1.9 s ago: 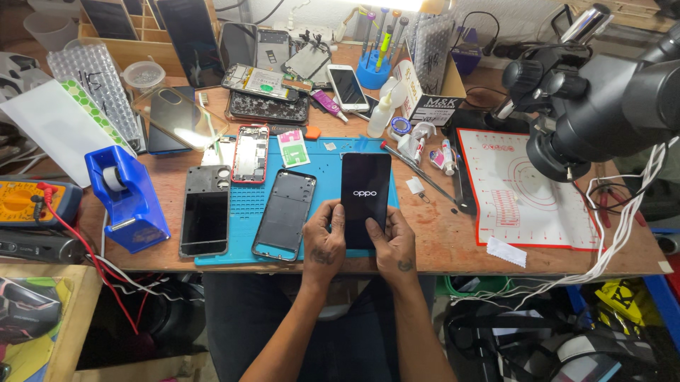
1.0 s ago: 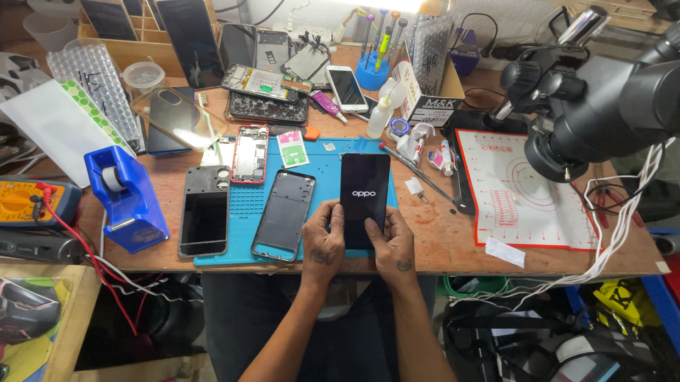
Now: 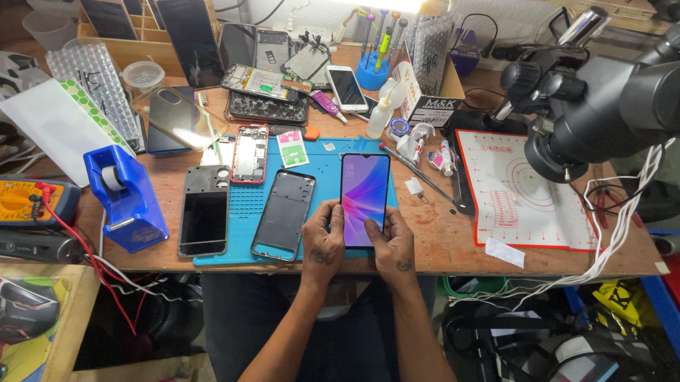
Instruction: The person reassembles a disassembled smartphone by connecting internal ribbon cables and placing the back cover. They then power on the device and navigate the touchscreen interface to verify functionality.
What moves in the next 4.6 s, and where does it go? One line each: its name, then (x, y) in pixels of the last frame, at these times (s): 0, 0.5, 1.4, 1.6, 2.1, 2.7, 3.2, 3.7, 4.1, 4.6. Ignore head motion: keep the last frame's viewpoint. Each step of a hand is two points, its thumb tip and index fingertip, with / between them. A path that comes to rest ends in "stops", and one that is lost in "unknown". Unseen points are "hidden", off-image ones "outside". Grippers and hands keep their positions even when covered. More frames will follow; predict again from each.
left hand: (340, 204)/(349, 203) (334, 201)/(358, 206) (324, 199)/(347, 211) (322, 199)/(346, 214) (323, 198)/(345, 220) (325, 202)/(344, 221) (325, 202)/(343, 222) (324, 202)/(340, 226) stops
right hand: (366, 219)/(366, 208) (366, 220)/(365, 208) (357, 263)/(364, 233) (348, 256)/(352, 222) (366, 220)/(382, 187) (361, 202)/(375, 157) (361, 199)/(365, 161) (388, 211)/(367, 192) (364, 216)/(357, 180) (369, 208)/(371, 168)

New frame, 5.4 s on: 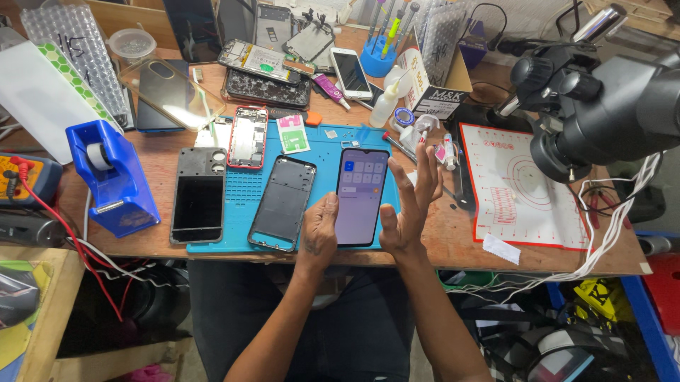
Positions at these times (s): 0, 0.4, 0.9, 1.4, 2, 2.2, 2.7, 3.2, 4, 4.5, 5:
right hand: (385, 207)/(390, 160) (389, 208)/(391, 163) (388, 207)/(390, 161) (385, 205)/(385, 161) (396, 209)/(391, 164) (404, 208)/(382, 180) (382, 227)/(370, 215) (411, 213)/(388, 203) (396, 219)/(373, 222) (394, 218)/(378, 200) (382, 220)/(381, 189)

